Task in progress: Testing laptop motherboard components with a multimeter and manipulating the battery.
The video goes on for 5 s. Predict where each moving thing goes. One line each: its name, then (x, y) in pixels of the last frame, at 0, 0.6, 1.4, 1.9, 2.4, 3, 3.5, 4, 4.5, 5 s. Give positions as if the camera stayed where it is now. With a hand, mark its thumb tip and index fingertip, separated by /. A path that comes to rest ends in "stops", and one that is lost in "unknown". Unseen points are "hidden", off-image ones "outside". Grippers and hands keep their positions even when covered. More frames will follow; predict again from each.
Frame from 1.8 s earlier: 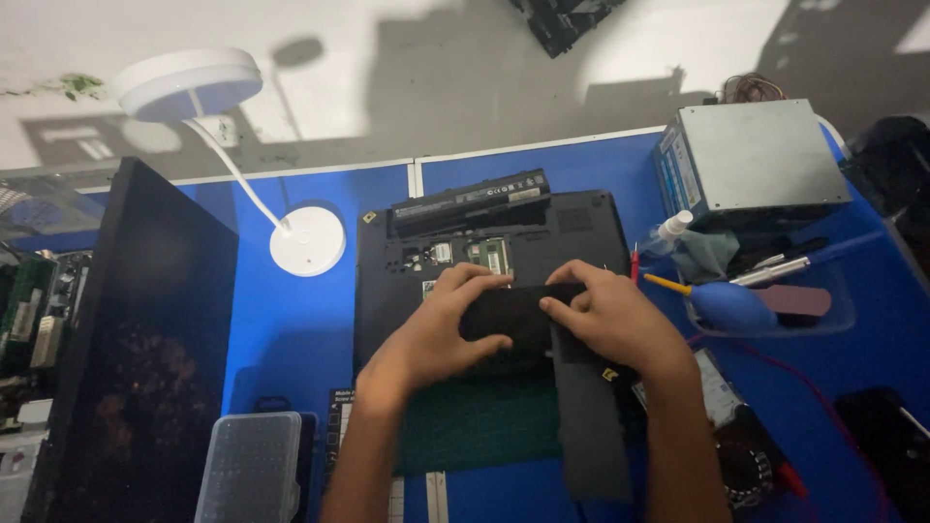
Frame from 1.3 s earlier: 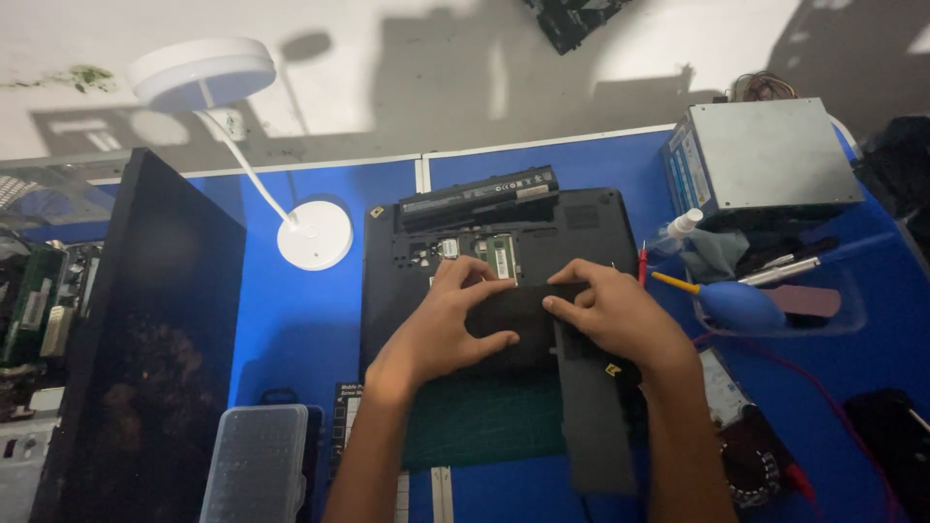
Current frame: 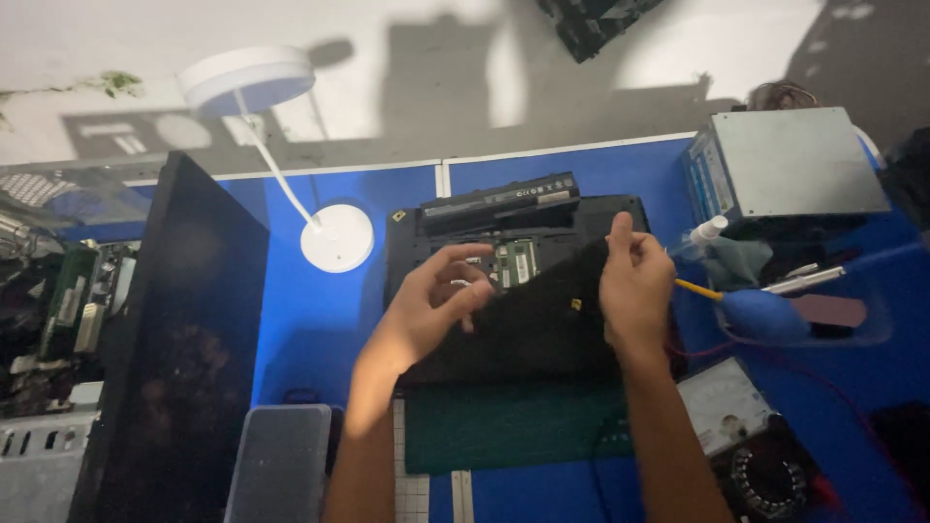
black L-shaped laptop access cover: (561, 286) (500, 242) (489, 252) stops
left hand: (490, 286)/(489, 252) (444, 232)/(428, 213) (418, 241)/(416, 220) (419, 236)/(418, 219) (427, 248)/(426, 233) (434, 253)/(433, 237) (426, 253)/(433, 235) (448, 252)/(445, 233) (467, 255)/(447, 235) (487, 265)/(450, 231)
right hand: (624, 215)/(606, 246) (541, 241)/(544, 214) (528, 265)/(536, 221) (528, 261)/(538, 225) (514, 280)/(535, 231) (511, 277)/(537, 231) (515, 253)/(536, 231) (522, 251)/(540, 232) (523, 274)/(557, 229) (538, 259)/(549, 222)

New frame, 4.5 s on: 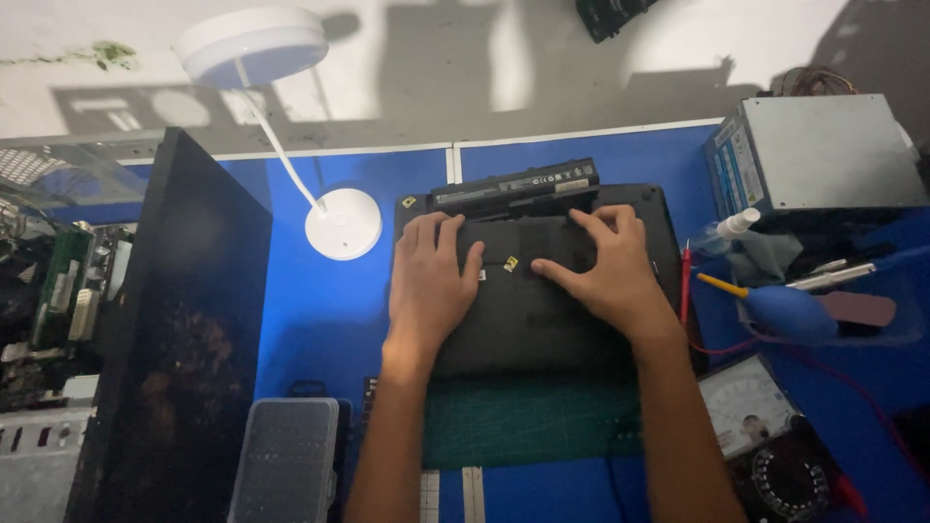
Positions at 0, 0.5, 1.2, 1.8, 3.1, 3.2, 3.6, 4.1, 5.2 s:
long black laptop battery: (514, 187) (514, 187) (514, 187) (514, 187) (532, 199) (533, 199) (529, 201) (520, 196) (521, 200)
left hand: (480, 243)/(459, 221) (502, 254)/(462, 217) (507, 258)/(464, 218) (497, 251)/(470, 234) (528, 219)/(519, 189) (525, 223)/(522, 191) (500, 227)/(489, 191) (489, 221)/(487, 190) (470, 221)/(474, 192)
right hand: (539, 264)/(575, 217) (554, 249)/(566, 209) (554, 250)/(557, 219) (548, 247)/(553, 223) (561, 203)/(599, 170) (567, 202)/(598, 173) (571, 205)/(587, 193) (573, 209)/(583, 182) (556, 208)/(584, 181)

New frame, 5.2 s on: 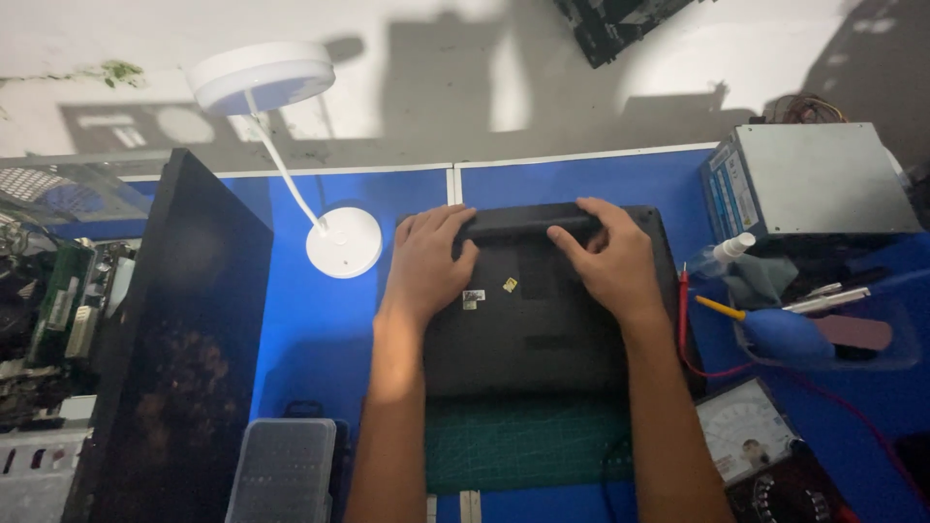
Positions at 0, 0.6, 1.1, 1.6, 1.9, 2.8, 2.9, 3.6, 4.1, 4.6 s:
long black laptop battery: (520, 221) (520, 221) (526, 218) (525, 215) (521, 217) (526, 224) (527, 227) (527, 198) (539, 190) (495, 208)
left hand: (470, 242)/(474, 213) (474, 245)/(489, 214) (481, 225)/(493, 206) (454, 222)/(471, 207) (443, 220)/(449, 200) (482, 252)/(483, 199) (487, 252)/(485, 212) (506, 207)/(491, 202) (527, 215)/(513, 219) (534, 220)/(440, 185)
right hand: (555, 230)/(582, 204) (547, 236)/(576, 202) (566, 232)/(578, 201) (563, 241)/(588, 206) (558, 241)/(582, 203) (555, 248)/(586, 187) (556, 248)/(587, 191) (565, 221)/(612, 171) (529, 232)/(557, 170) (529, 255)/(541, 197)

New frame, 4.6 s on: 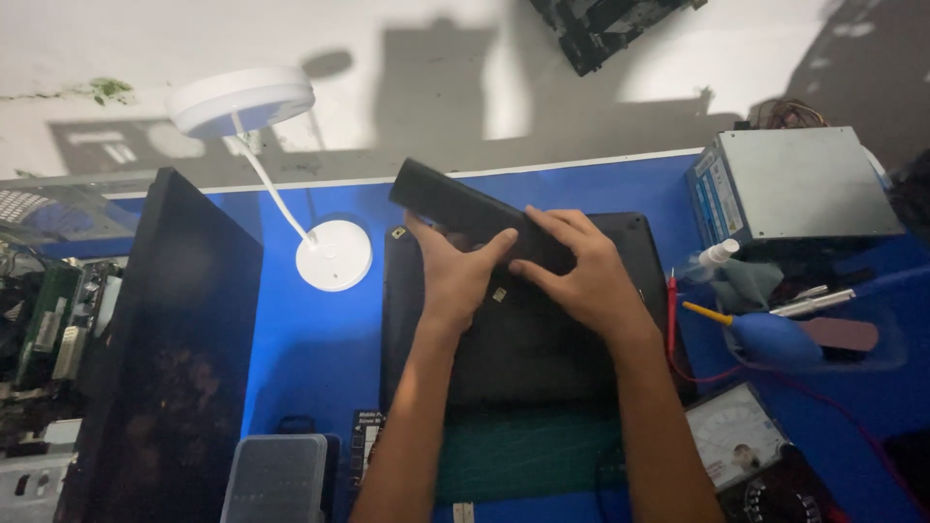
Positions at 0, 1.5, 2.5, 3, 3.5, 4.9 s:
long black laptop battery: (481, 218) (493, 236) stops
left hand: (519, 230)/(427, 196) (442, 224)/(432, 219) (450, 230)/(442, 218) (463, 230)/(447, 222) (462, 230)/(445, 218) (496, 288)/(474, 245)
right hand: (515, 265)/(526, 206) (549, 241)/(542, 209) (524, 247)/(533, 215) (507, 245)/(535, 217) (514, 245)/(531, 215) (501, 296)/(516, 247)

